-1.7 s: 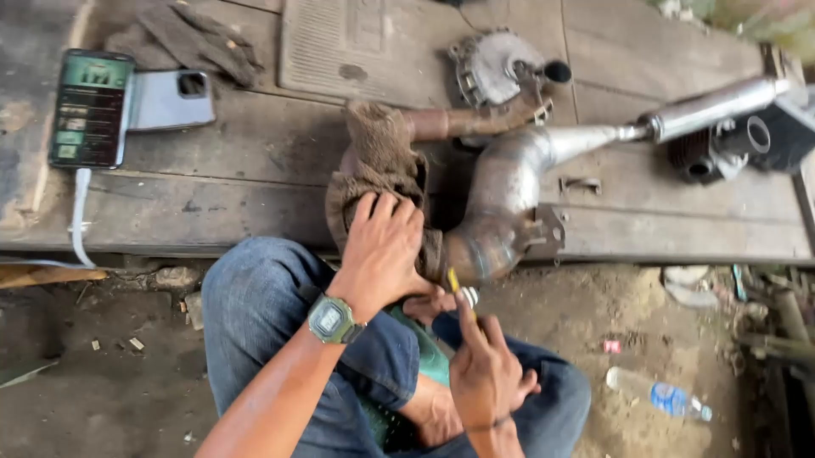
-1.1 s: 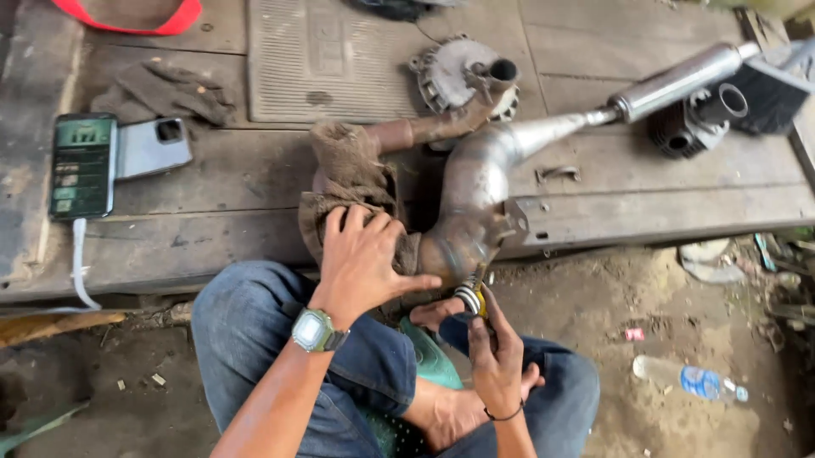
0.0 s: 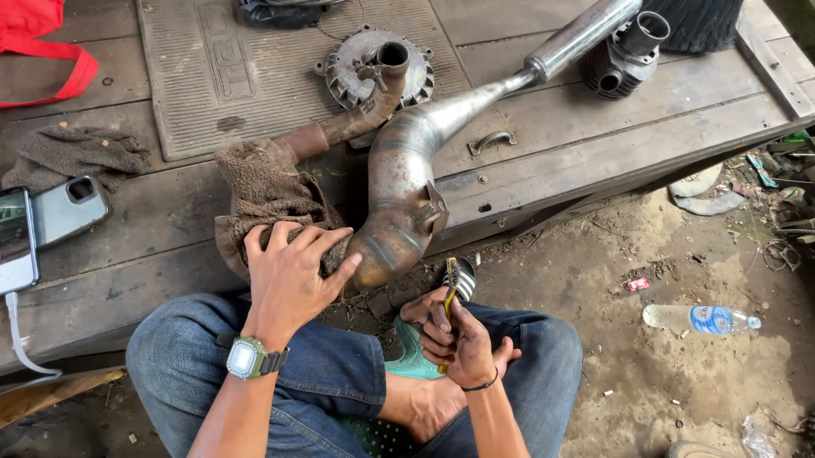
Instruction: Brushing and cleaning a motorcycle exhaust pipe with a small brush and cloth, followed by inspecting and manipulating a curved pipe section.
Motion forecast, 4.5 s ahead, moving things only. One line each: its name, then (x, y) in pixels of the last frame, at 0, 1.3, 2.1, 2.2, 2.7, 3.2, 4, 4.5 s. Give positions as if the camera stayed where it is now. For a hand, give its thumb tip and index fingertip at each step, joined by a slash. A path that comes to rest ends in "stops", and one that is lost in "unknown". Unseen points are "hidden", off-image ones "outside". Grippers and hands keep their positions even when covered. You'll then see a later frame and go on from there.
curved metal exhaust pipe: (400, 181) (411, 203) stops
brown cloth rag: (271, 200) (308, 246) (320, 246) stops
small yellow wire brush: (450, 302) (445, 307) (446, 284) (421, 303) (435, 297) (454, 296) (419, 305) (424, 293)
left hand: (360, 257)/(345, 231) (394, 339)/(361, 283) stops
right hand: (454, 297)/(446, 328) (444, 316)/(443, 298) (446, 298)/(448, 283) (421, 322)/(425, 310) (435, 308)/(444, 311) (448, 304)/(451, 295) (420, 322)/(426, 314) (433, 303)/(429, 293)

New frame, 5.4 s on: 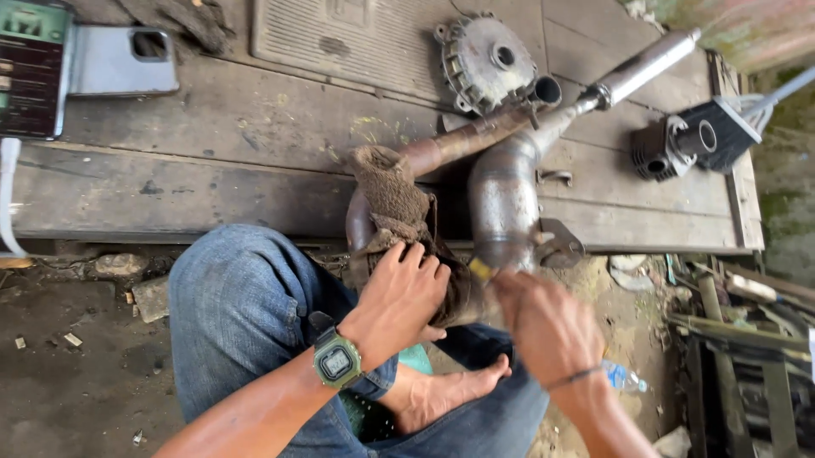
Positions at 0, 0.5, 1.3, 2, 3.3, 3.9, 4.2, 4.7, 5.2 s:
small yellow wire brush: (492, 279) (504, 293) (495, 315) (490, 311) (505, 314) (525, 302) (515, 313) (542, 313) (526, 307)
right hand: (505, 290)/(493, 279) (510, 305)/(500, 295) (497, 333)/(496, 322) (491, 330)/(490, 320) (506, 328)/(503, 318) (523, 314)/(523, 305) (508, 322)/(515, 321) (518, 305)/(524, 314) (494, 304)/(514, 301)

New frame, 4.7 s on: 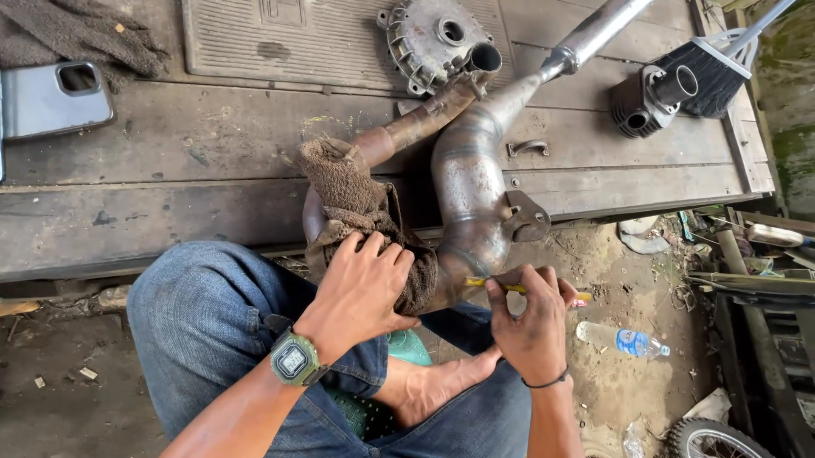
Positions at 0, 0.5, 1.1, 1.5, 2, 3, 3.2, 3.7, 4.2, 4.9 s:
curved metal exhaust pipe: (469, 188) (470, 188) (472, 190) (473, 191) (476, 186) (480, 195) (484, 193) stops
brown cloth rag: (354, 207) (354, 208) (355, 207) (355, 209) (356, 207) (365, 214) (372, 209) (376, 211) stops
small yellow wire brush: (514, 288) (497, 284) (526, 280) (516, 289) (526, 293) (523, 307) (520, 309) (506, 306) (500, 312) (492, 313)
right hand: (490, 283)/(497, 292) (464, 285)/(485, 279) (491, 268)/(511, 270) (481, 281)/(495, 278) (493, 275)/(511, 273) (503, 296)/(519, 296) (505, 301)/(516, 296) (479, 305)/(489, 299) (483, 308)/(492, 306) (463, 307)/(480, 304)

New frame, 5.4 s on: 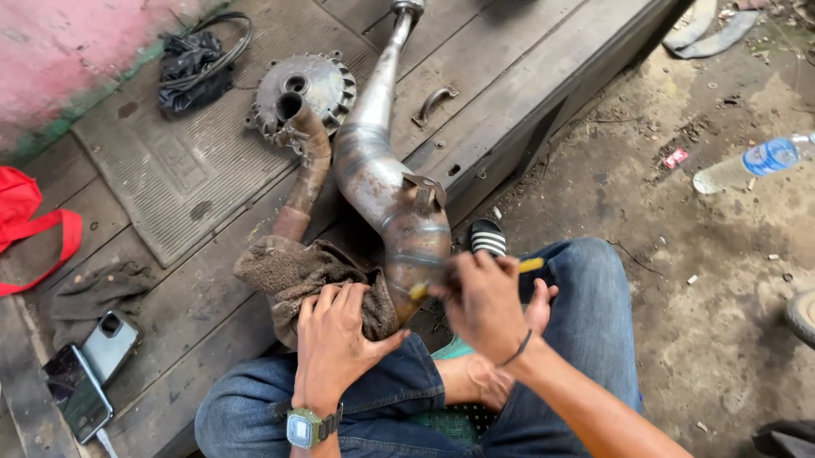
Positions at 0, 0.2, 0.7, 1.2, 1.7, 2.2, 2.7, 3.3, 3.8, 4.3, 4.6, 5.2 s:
brown cloth rag: (299, 274) (301, 272) (291, 266) (286, 250) (287, 251) (289, 247) (289, 249) (281, 255) (276, 262) (276, 264) (274, 261) (274, 258)
small yellow wire brush: (467, 280) (470, 275) (473, 248) (463, 230) (463, 236) (464, 229) (460, 234) (446, 254) (446, 254) (449, 258) (449, 256) (455, 235)
left hand: (410, 331)/(363, 289) (408, 332)/(363, 288) (390, 329)/(353, 280) (405, 305)/(354, 262) (403, 305)/(356, 266) (404, 299)/(356, 266) (403, 300)/(356, 266) (402, 305)/(354, 265) (395, 313)/(351, 267) (393, 314)/(349, 270) (391, 311)/(345, 270) (389, 308)/(345, 270)
right hand: (441, 287)/(447, 278) (441, 282)/(453, 274) (448, 252)/(464, 244) (440, 237)/(450, 230) (438, 243)/(451, 234) (436, 237)/(453, 226) (430, 241)/(446, 229) (413, 268)/(430, 253) (416, 271)/(437, 252) (432, 276)/(445, 255) (432, 278)/(442, 260) (443, 244)/(449, 233)

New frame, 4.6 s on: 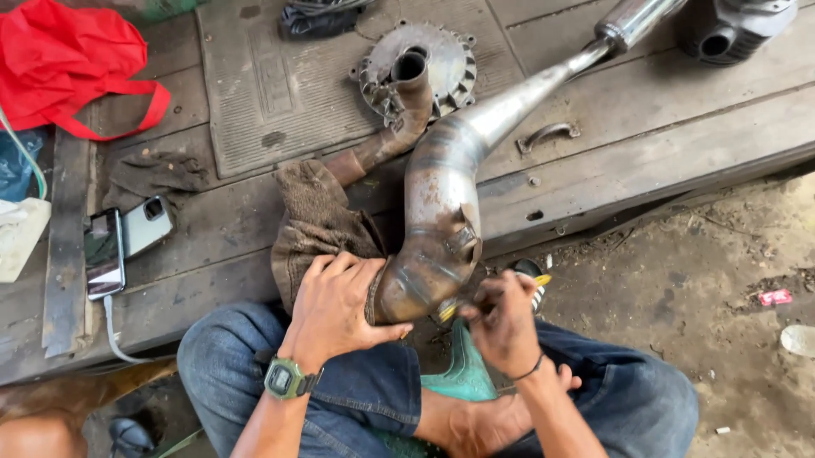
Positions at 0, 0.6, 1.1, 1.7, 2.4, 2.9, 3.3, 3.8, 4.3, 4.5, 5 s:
curved metal exhaust pipe: (441, 201) (441, 200) (439, 200) (439, 200) (443, 198) (440, 198) (442, 195) (445, 190) (449, 192) stops
brown cloth rag: (318, 226) (319, 223) (318, 222) (318, 223) (321, 221) (319, 224) (320, 226) (321, 231) (329, 232) (331, 234) (342, 235)
small yellow wire brush: (490, 296) (507, 278) (508, 276) (502, 281) (507, 284) (509, 287) (475, 307) (480, 301) (486, 298) (480, 280) (485, 238)
left hand: (408, 329)/(382, 266) (407, 325)/(382, 264) (407, 325)/(383, 262) (414, 324)/(382, 262) (411, 323)/(385, 262) (415, 322)/(382, 261) (416, 323)/(380, 260) (417, 321)/(379, 260) (425, 327)/(384, 266) (425, 325)/(387, 265) (427, 332)/(393, 267)
right hand: (462, 309)/(481, 296) (490, 281)/(502, 273) (484, 277)/(503, 275) (472, 288)/(487, 289) (469, 276)/(500, 272) (470, 274)/(501, 272) (433, 297)/(463, 294) (445, 287)/(473, 297) (481, 307)/(490, 283) (475, 289)/(475, 251) (493, 277)/(478, 241)

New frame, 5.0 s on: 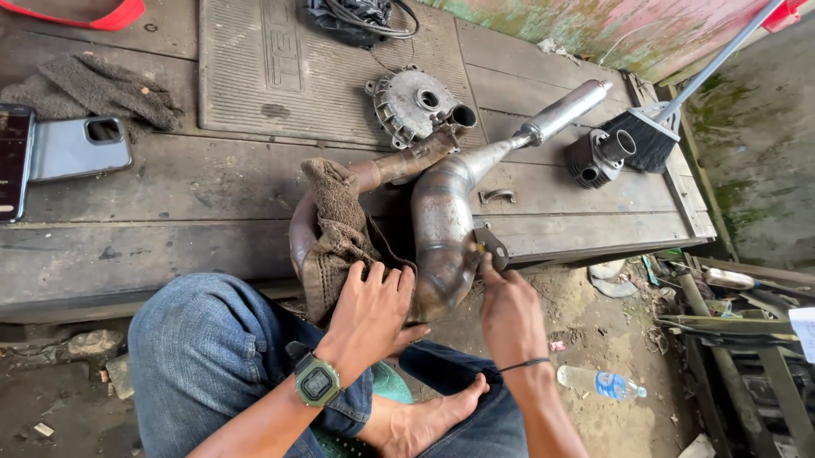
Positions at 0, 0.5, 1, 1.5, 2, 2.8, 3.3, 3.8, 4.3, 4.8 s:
brown cloth rag: (340, 233) (340, 234) (341, 235) (341, 237) (341, 237) (366, 230) (429, 168) (414, 218) (432, 222) (488, 149)
small yellow wire brush: (486, 263) (493, 256) (470, 288) (458, 291) (460, 275) (503, 341) (499, 353) stops
left hand: (425, 334)/(405, 272) (424, 335)/(406, 275) (422, 331)/(405, 274) (415, 332)/(408, 274) (416, 337)/(409, 278) (391, 256)/(392, 260) (466, 188)/(395, 112) (393, 166)/(369, 150) (405, 239)/(403, 228) (529, 13)/outside
right hand: (490, 294)/(477, 265) (489, 300)/(474, 280) (485, 314)/(459, 284) (473, 322)/(445, 305) (469, 293)/(448, 294) (507, 336)/(512, 317) (507, 339)/(511, 322) (517, 338)/(522, 323) stops

